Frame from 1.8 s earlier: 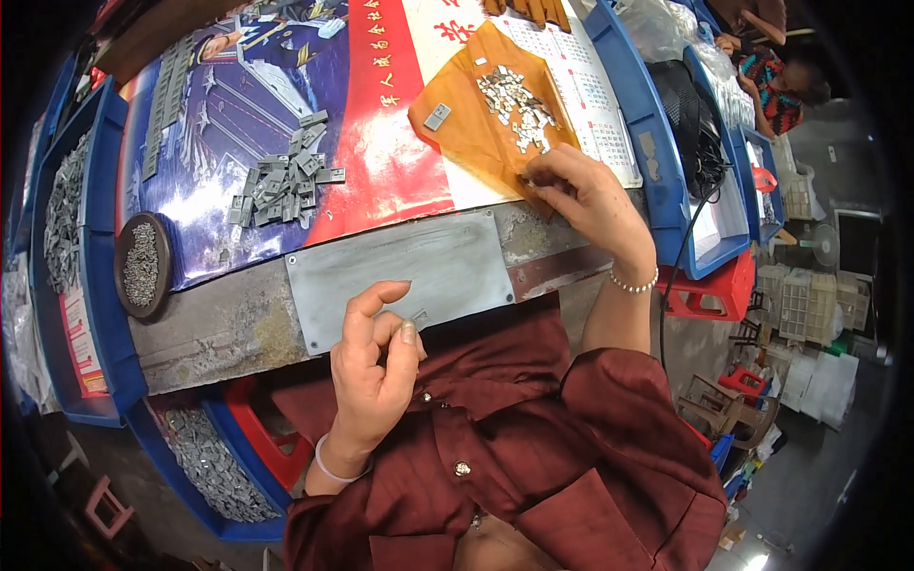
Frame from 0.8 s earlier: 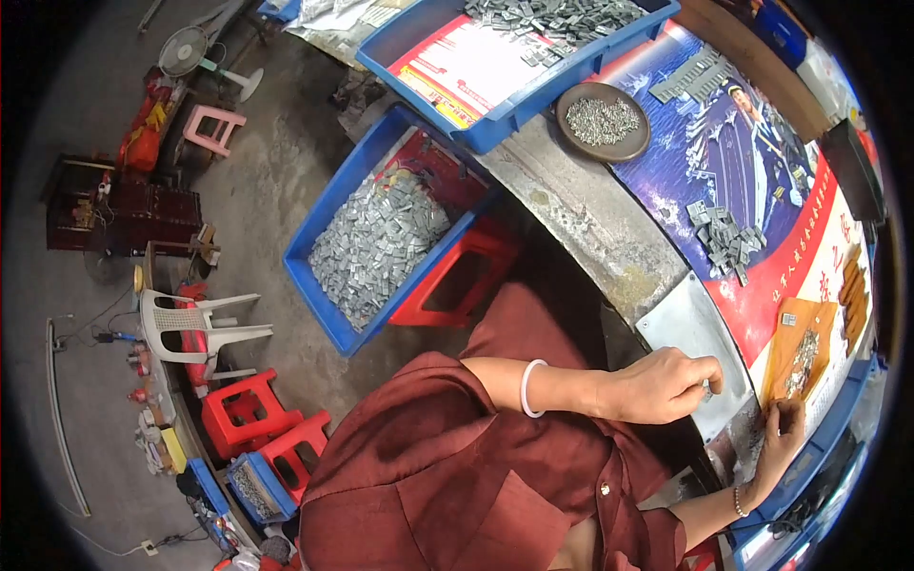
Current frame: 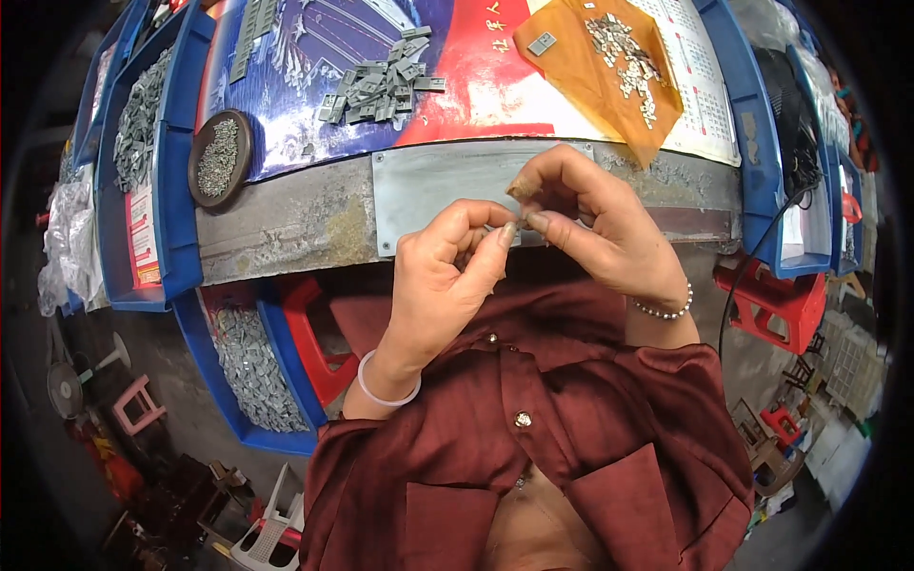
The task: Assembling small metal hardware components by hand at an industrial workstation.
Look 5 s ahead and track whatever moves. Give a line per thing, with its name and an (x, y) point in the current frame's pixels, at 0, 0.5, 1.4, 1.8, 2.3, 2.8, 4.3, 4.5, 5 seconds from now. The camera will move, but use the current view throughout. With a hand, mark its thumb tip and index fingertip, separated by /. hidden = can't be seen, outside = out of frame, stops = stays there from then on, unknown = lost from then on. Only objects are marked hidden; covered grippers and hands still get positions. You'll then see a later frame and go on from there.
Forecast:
small gray rectangular housing: (511, 238) (502, 245) (492, 239) (492, 254) (496, 242) (499, 239) (477, 231) stops
tiny silver metal insert: (517, 218) (512, 217) (502, 214) (498, 215) (494, 216) (506, 218) hidden hidden hidden
left hand: (505, 232)/(506, 225) (493, 223)/(494, 223) (475, 219)/(486, 218) (478, 225)/(498, 235) (486, 227)/(495, 224) (485, 238)/(491, 221) (482, 236)/(480, 210) (476, 236)/(481, 217) (476, 242)/(481, 227)
right hand: (536, 221)/(521, 194) (543, 186)/(529, 168) (520, 216)/(520, 193) (513, 235)/(505, 226) (521, 204)/(520, 181) (518, 210)/(528, 187) (490, 213)/(497, 191) (492, 213)/(499, 191) (498, 231)/(495, 204)

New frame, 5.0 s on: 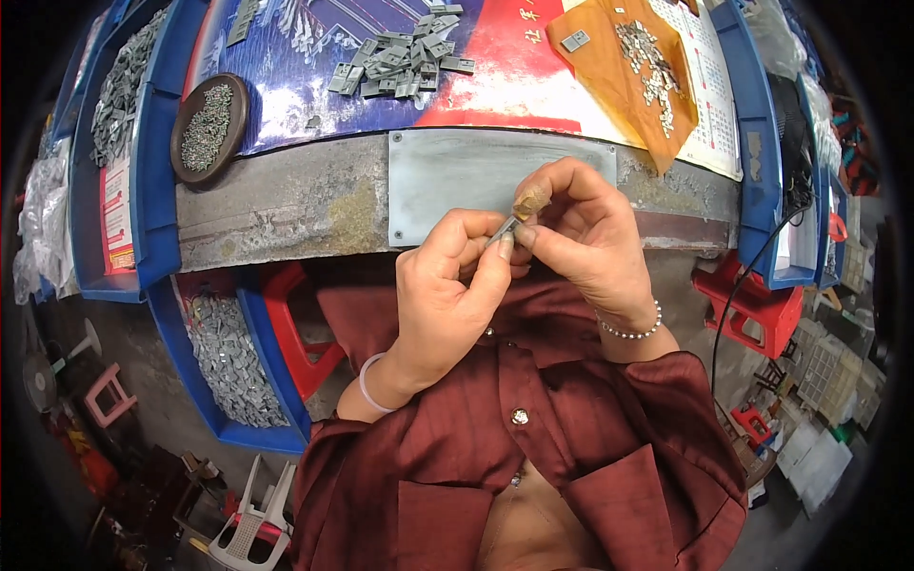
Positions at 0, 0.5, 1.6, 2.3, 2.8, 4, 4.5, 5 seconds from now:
small gray rectangular housing: (503, 230) (497, 230) hidden (276, 2) (278, 0) hidden hidden hidden
left hand: (501, 239)/(506, 224) (489, 241)/(488, 206) (383, 228)/(358, 154) (308, 197)/(252, 186) (310, 197)/(256, 186) (256, 196)/(241, 175) (287, 214)/(277, 170) (470, 235)/(463, 180)
right hand: (528, 230)/(528, 201) (529, 216)/(530, 189) (412, 210)/(379, 204) outside outside (410, 14)/(409, 10) (347, 114)/(346, 64) (493, 226)/(494, 165)

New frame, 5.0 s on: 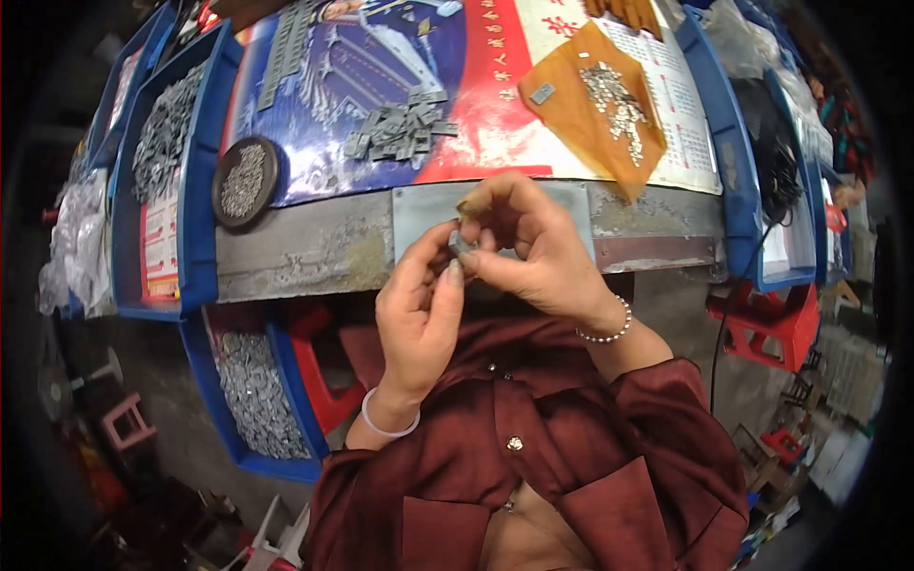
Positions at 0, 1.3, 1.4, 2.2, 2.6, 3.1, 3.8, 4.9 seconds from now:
small gray rectangular housing: (458, 244) (481, 263) (482, 262) (483, 265) (469, 264) (471, 265) (478, 266) (479, 268)
left hand: (455, 269)/(446, 225) (473, 263)/(462, 221) (473, 262)/(462, 221) (474, 262)/(465, 223) (465, 257)/(451, 218) (464, 262)/(453, 222) (471, 263)/(461, 223) (469, 267)/(465, 228)
right hand: (470, 259)/(467, 210) (622, 187)/(622, 174) (640, 178)/(642, 165) (642, 172)/(640, 158) (628, 167)/(627, 148) (628, 171)/(627, 147) (630, 171)/(634, 156) (633, 171)/(642, 167)

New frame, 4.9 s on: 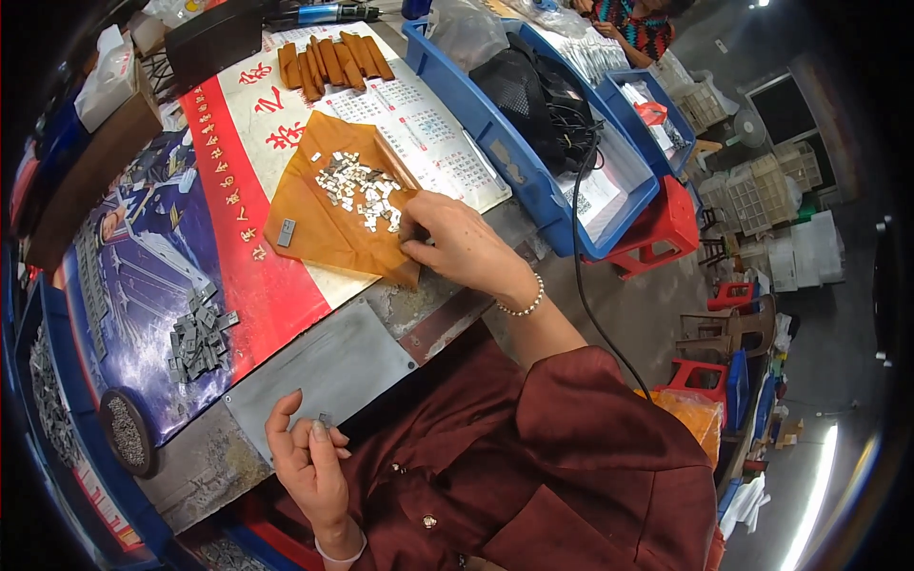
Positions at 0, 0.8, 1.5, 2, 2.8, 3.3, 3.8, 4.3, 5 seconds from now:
small gray rectangular housing: (324, 421) (320, 439) (352, 442) (326, 435) (321, 434) (305, 437) (313, 441) (298, 445) (310, 436)
tiny silver metal insert: hidden (309, 428) (334, 427) hidden hidden hidden hidden hidden hidden
left hand: (316, 426)/(293, 395) (308, 437)/(307, 429) (340, 441)/(338, 440) (325, 443)/(293, 415) (324, 438)/(283, 410) (315, 441)/(275, 417) (320, 443)/(293, 420) (297, 453)/(262, 425) (312, 443)/(276, 413)
right hand: (410, 242)/(417, 232) (326, 429)/(315, 413) (346, 431)/(336, 414) (334, 423)/(334, 411) (338, 419)/(328, 411) (323, 425)/(302, 411) (318, 429)/(307, 416) (305, 446)/(295, 434) (321, 434)/(305, 416)

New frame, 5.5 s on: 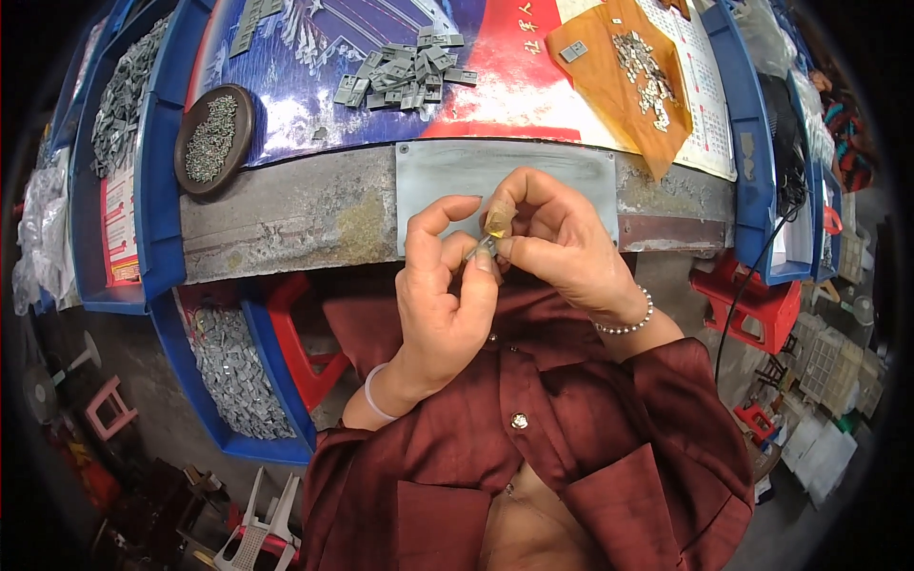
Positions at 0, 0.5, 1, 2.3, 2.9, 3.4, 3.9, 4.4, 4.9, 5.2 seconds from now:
small gray rectangular housing: (486, 248) (488, 246) (459, 254) (254, 23) (248, 30) hidden hidden hidden hidden hidden
small gray rectangular housing: hidden hidden hidden hidden hidden hidden hidden (440, 241) (488, 232) (483, 234)
left hand: (475, 257)/(464, 201) (475, 253)/(460, 196) (445, 255)/(429, 189) outside outside (290, 399)/(256, 376) (327, 292)/(319, 253) (404, 255)/(389, 213) (485, 248)/(480, 212) (473, 240)/(473, 210)
right hand: (501, 243)/(495, 219) (531, 224)/(522, 191) (491, 261)/(468, 234) (279, 14)/outside (366, 52)/(357, 37) (320, 105)/(311, 82) (317, 95)/(315, 90) (475, 239)/(467, 197) (511, 212)/(497, 187) (506, 227)/(494, 200)

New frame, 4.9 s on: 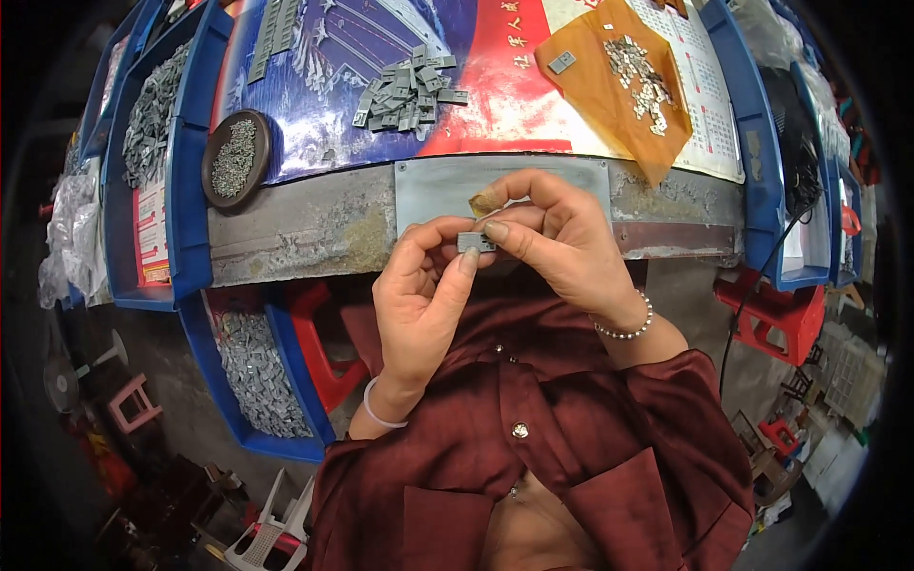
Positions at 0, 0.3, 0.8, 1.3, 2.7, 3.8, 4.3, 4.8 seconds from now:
small gray rectangular housing: (476, 243) (471, 244) (474, 248) (478, 260) (479, 246) (486, 244) (512, 251) (510, 264)
tiny silver metal insert: hidden hidden hidden hidden hidden (636, 111) (523, 221) (511, 242)
left hand: (473, 257)/(468, 224) (460, 250)/(462, 222) (454, 251)/(453, 236) (464, 253)/(464, 236) (470, 245)/(469, 222) (473, 247)/(475, 222) (504, 244)/(506, 227) (501, 252)/(499, 251)
right hand: (496, 223)/(484, 200) (492, 237)/(482, 212) (496, 242)/(490, 228) (559, 210)/(561, 183) (655, 155)/(656, 139) (657, 141)/(650, 114) (530, 234)/(542, 201) (521, 235)/(528, 205)

